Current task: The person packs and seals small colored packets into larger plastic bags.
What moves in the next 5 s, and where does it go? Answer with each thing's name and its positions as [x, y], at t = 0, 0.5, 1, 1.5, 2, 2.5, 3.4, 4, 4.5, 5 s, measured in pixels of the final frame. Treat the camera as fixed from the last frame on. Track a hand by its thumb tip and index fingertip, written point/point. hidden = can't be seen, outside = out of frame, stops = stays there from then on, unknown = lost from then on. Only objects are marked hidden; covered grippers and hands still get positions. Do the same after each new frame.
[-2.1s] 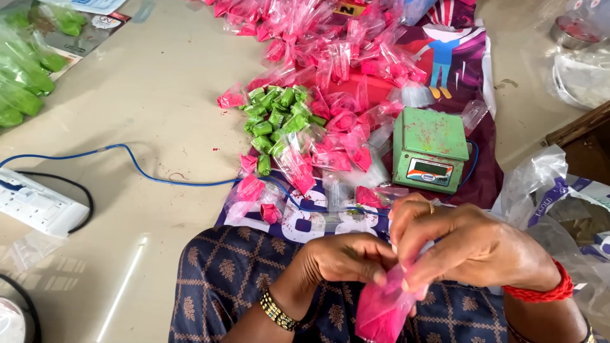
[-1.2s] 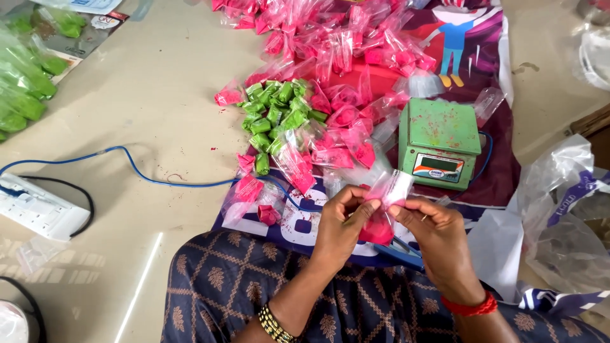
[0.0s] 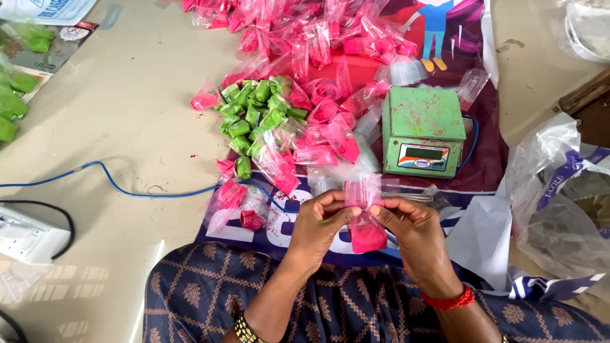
small pink powder packet: [365, 219] [366, 230] [369, 233] [372, 233] [374, 238] [374, 237] [372, 230] [378, 225] [374, 230] [375, 233]
left hand: [357, 211]/[357, 200] [357, 212]/[359, 207] [360, 214]/[363, 207] [362, 217]/[363, 205] [356, 215]/[366, 209] [355, 213]/[364, 215] [354, 219]/[365, 218] [361, 211]/[365, 193] [368, 220]/[372, 216] [367, 218]/[372, 212]
right hand: [377, 212]/[372, 204] [383, 213]/[377, 202] [374, 218]/[367, 205] [379, 214]/[375, 202] [391, 221]/[376, 213] [388, 217]/[375, 211] [384, 217]/[380, 197] [389, 213]/[386, 203] [384, 217]/[379, 207] [386, 219]/[382, 210]

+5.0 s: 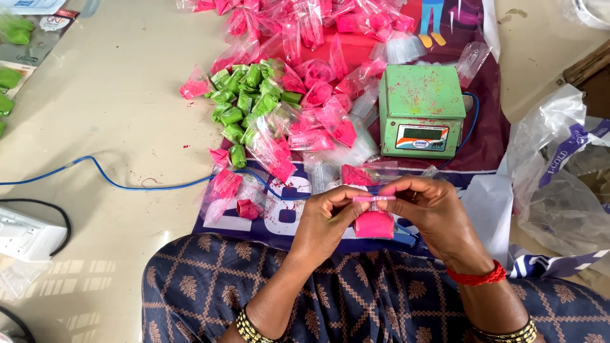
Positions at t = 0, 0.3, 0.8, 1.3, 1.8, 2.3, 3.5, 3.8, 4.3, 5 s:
right hand: [384, 205]/[380, 195] [383, 204]/[380, 195] [383, 200]/[380, 189] [384, 203]/[380, 192] [388, 203]/[386, 193] [392, 202]/[383, 196] [401, 202]/[386, 195] [403, 204]/[385, 200] [390, 208]/[387, 197] [388, 207]/[385, 196]

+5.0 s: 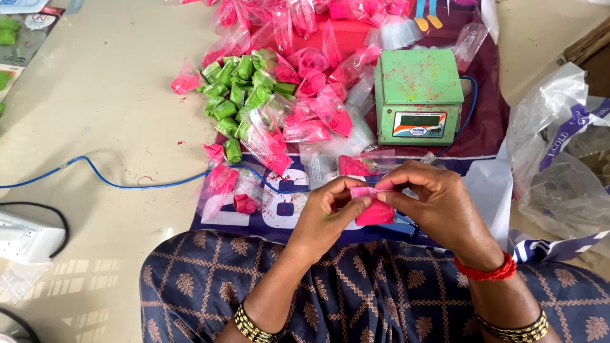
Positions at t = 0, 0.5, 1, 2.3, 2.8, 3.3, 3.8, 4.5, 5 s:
small pink powder packet: [373, 208] [371, 208] [370, 206] [359, 203] [368, 203] [369, 201] [369, 189] [352, 181] [359, 186]
blue stapler: [403, 225] [403, 225] [403, 225] [403, 225] [403, 225] [403, 225] [403, 225] [384, 221] [415, 229]
left hand: [368, 203]/[368, 192] [365, 202]/[364, 193] [359, 196]/[364, 196] [353, 194]/[358, 180] [358, 196]/[365, 184] [364, 201]/[365, 185] [359, 198]/[364, 186] [346, 197]/[341, 191] [350, 206]/[347, 198]
right hand: [384, 199]/[380, 187] [379, 198]/[374, 186] [380, 194]/[370, 181] [381, 214]/[359, 188] [385, 198]/[378, 182] [384, 196]/[383, 187] [384, 192]/[384, 182] [385, 237]/[394, 215] [424, 225]/[398, 210]

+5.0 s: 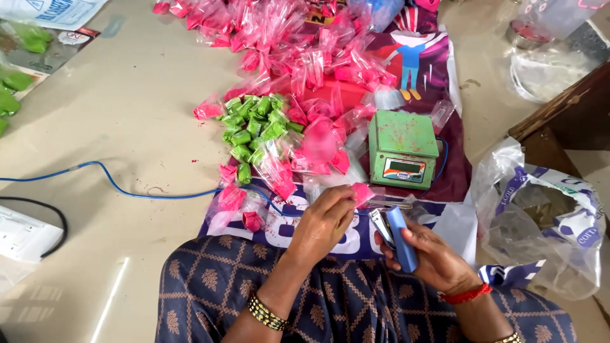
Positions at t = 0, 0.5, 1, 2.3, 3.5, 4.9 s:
small pink powder packet: [360, 194] [374, 205] [380, 207] [379, 208] [256, 188] [245, 207]
blue stapler: [397, 237] [404, 241] [405, 247] [402, 247] [374, 250] [381, 250]
clear pouch of pink powder: [229, 202] [229, 202] [229, 202] [229, 202] [229, 202] [309, 218]
left hand: [352, 211]/[351, 203] [365, 228]/[373, 215] [365, 234]/[373, 224] [367, 235]/[370, 228] [250, 179]/[250, 171] [302, 206]/[303, 210]
right hand: [406, 231]/[384, 222] [408, 221]/[386, 230] [403, 227]/[382, 229] [394, 226]/[385, 232] [374, 258]/[376, 242] [369, 233]/[368, 225]

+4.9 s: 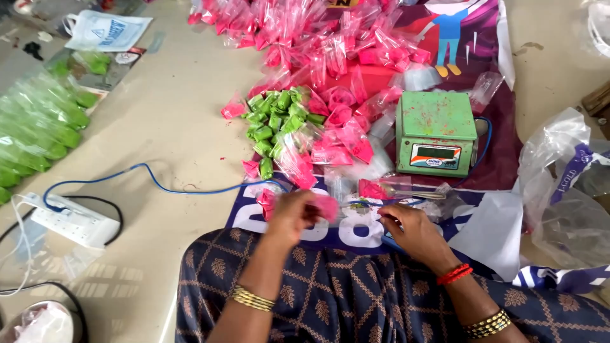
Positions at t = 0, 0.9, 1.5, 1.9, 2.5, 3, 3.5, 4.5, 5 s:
clear pouch of pink powder: [322, 207] [353, 219] [375, 186] [390, 182] [403, 197] [403, 197] [383, 199] [373, 196] [372, 201]
left hand: [313, 195]/[316, 199] [342, 189]/[349, 211] [348, 194]/[351, 197] [372, 210]/[370, 204] [380, 215]/[376, 211] [382, 215]/[374, 220] [326, 167]/[338, 174] [356, 183]/[355, 182] [363, 188]/[373, 188]
right hand: [384, 220]/[383, 211] [352, 239]/[359, 221] [388, 190]/[388, 189] [408, 181]/[400, 181] [410, 196]/[404, 188] [411, 187]/[408, 179] [383, 192]/[387, 186] [379, 191]/[382, 191] [376, 210]/[377, 195]

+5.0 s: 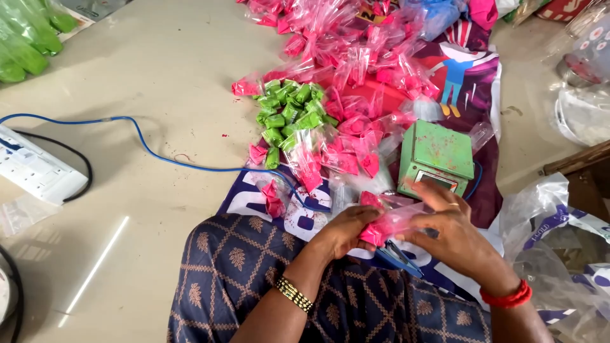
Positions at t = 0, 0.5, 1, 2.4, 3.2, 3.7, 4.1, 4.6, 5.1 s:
clear pouch of pink powder: [389, 225] [417, 212] [415, 208] [399, 210] [402, 204] [441, 210] [435, 211] [434, 220] [437, 222]
left hand: [378, 210]/[383, 211] [392, 231]/[389, 212] [397, 232]/[392, 219] [370, 216]/[373, 203] [365, 201]/[369, 195] [403, 234]/[401, 216] [405, 236]/[400, 226] [402, 240]/[394, 238] [401, 234]/[395, 230]
right hand: [403, 237]/[405, 222] [439, 210]/[435, 198] [422, 205]/[417, 197] [410, 208]/[408, 197] [421, 205]/[422, 198] [475, 200]/[471, 188] [466, 201]/[463, 189] [460, 208]/[460, 201] [471, 230]/[483, 193]

